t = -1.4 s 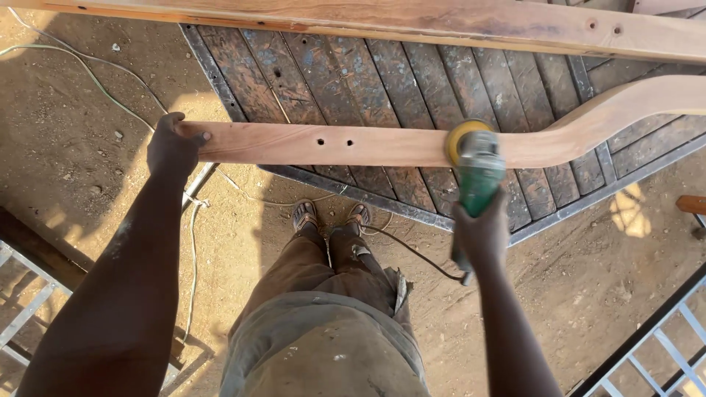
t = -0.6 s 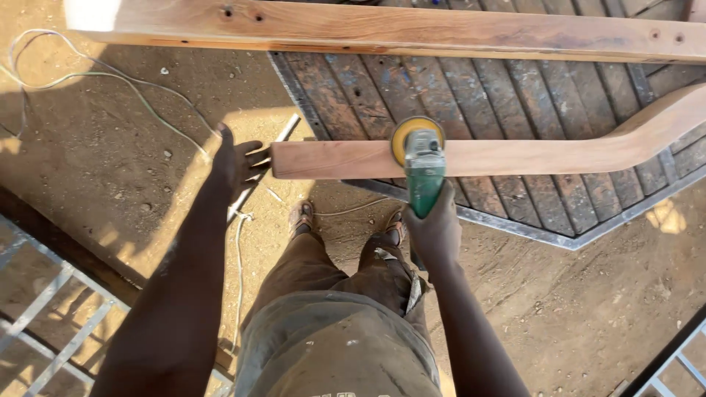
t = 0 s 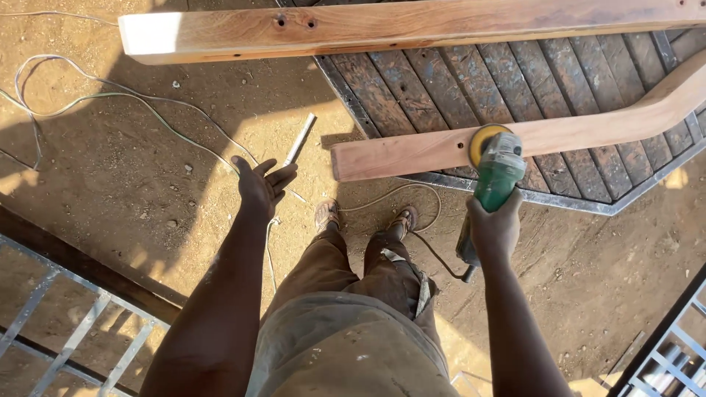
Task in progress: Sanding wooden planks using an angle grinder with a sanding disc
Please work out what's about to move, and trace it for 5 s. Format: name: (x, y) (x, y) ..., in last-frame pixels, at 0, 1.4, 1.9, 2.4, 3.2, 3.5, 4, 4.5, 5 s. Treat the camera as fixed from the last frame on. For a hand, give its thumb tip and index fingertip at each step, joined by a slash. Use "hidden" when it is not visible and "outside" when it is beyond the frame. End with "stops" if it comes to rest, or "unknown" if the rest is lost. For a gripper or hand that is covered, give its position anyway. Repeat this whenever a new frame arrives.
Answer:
green angle grinder with yellow sanding disc: (495, 182) (478, 187) (680, 147) (662, 163) (626, 143) (664, 129) outside (643, 146) outside
curved S-shaped wooden plank: (612, 128) (610, 128) (581, 124) (536, 143) (503, 143) (505, 144) (517, 141) stops
left hand: (231, 158)/(274, 159) (316, 136)/(304, 138) (515, 152)/(520, 110) (503, 163)/(507, 130) (448, 164)/(440, 122) (525, 153)/(488, 140) (521, 141)/(474, 134) (519, 144)/(470, 133) (523, 141)/(469, 131)
right hand: (469, 202)/(505, 191) (469, 219)/(494, 191) (659, 160)/(685, 152) (662, 193)/(675, 164) (623, 174)/(642, 145) (662, 157)/(678, 132) outside (651, 175)/(659, 142) outside

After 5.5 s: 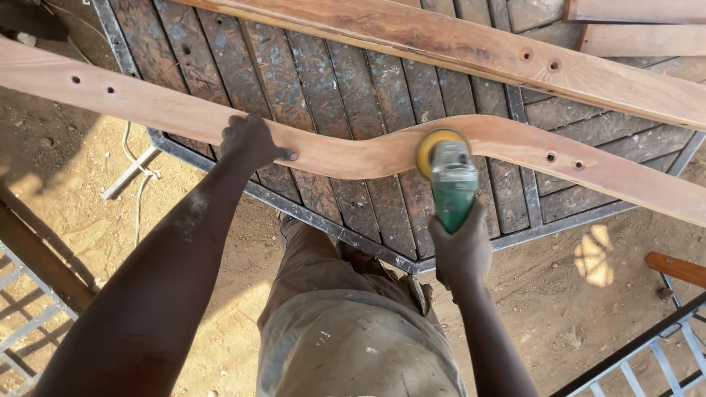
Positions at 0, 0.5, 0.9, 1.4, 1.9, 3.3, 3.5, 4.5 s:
green angle grinder with yellow sanding disc: (452, 190) (393, 200) (492, 192) (446, 195) (393, 209) (571, 194) (594, 198) (614, 195)
right hand: (430, 221)/(470, 200) (391, 237)/(417, 198) (463, 214)/(508, 197) (428, 231)/(468, 200) (389, 246)/(417, 203) (538, 206)/(583, 200) (552, 206)/(598, 211) (585, 201)/(625, 210)

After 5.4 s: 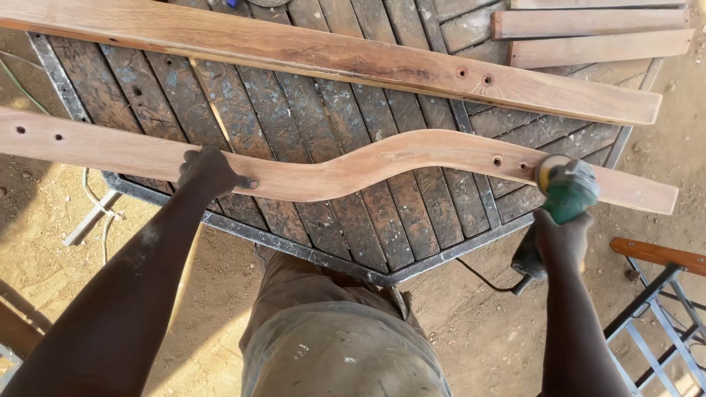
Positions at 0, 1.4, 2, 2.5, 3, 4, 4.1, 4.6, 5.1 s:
green angle grinder with yellow sanding disc: (565, 201) (411, 191) (550, 196) (349, 191) (579, 215) (451, 192) (512, 202) (373, 195) (533, 193)
right hand: (533, 218)/(576, 217) (400, 225)/(431, 193) (517, 211)/(560, 208) (356, 225)/(370, 178) (551, 228)/(586, 232) (434, 223)/(470, 195) (484, 221)/(525, 205) (372, 233)/(395, 190) (505, 208)/(548, 196)

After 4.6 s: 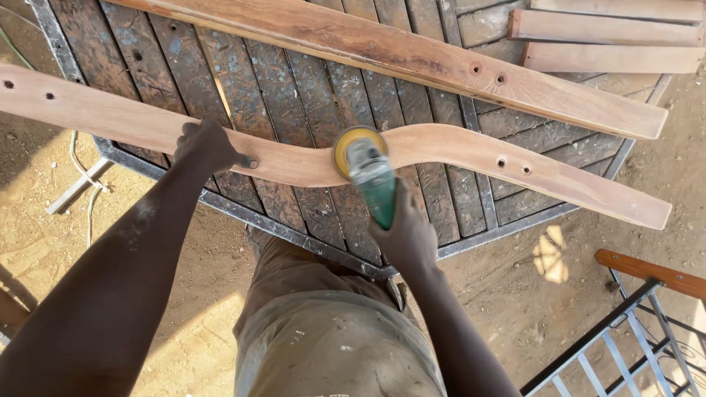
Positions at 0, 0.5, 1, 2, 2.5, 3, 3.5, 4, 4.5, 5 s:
green angle grinder with yellow sanding disc: (375, 185) (534, 197) (385, 174) (388, 186) (527, 214) (375, 191) (417, 213) (337, 206) (441, 189) (645, 232)
curved S-shaped wooden plank: (318, 168) (317, 168) (319, 168) (317, 168) (317, 170) (321, 168) (302, 169) (280, 167) (306, 170) (349, 176)
left hand: (262, 162)/(207, 131) (260, 163)/(206, 131) (261, 163)/(206, 130) (259, 163)/(207, 131) (258, 159)/(206, 128) (238, 148)/(228, 141) (190, 148)/(154, 134) (187, 147)/(153, 133) (199, 148)/(172, 144) (406, 174)/(380, 137)
right hand: (370, 223)/(397, 182) (504, 210)/(548, 201) (384, 208)/(406, 164) (379, 220)/(411, 186) (494, 228)/(537, 220) (363, 226)/(397, 192) (393, 240)/(437, 218) (326, 240)/(362, 206) (427, 218)/(463, 191) (626, 245)/(647, 243)

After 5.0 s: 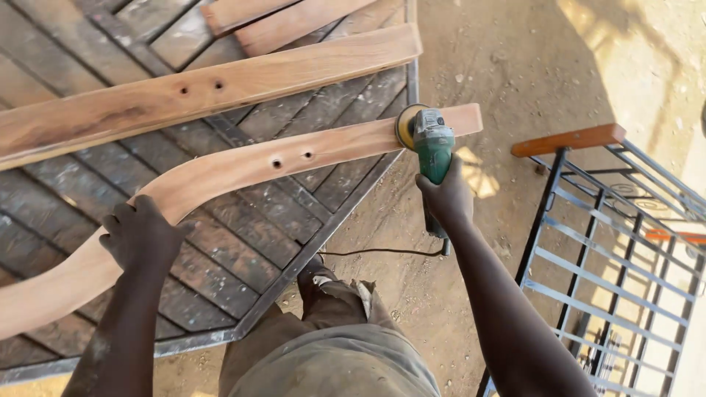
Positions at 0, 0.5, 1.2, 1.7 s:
green angle grinder with yellow sanding disc: (434, 156) (331, 182) (424, 176) (371, 172)
curved S-shaped wooden plank: (50, 298) (132, 242) (228, 166) (210, 178)
left hand: (198, 224)/(144, 206) (212, 172)/(190, 161) (182, 147)/(164, 163) (344, 268)/(329, 239)
right hand: (421, 179)/(445, 162) (340, 218)/(353, 186) (404, 194)/(420, 188) (355, 190)/(368, 189)

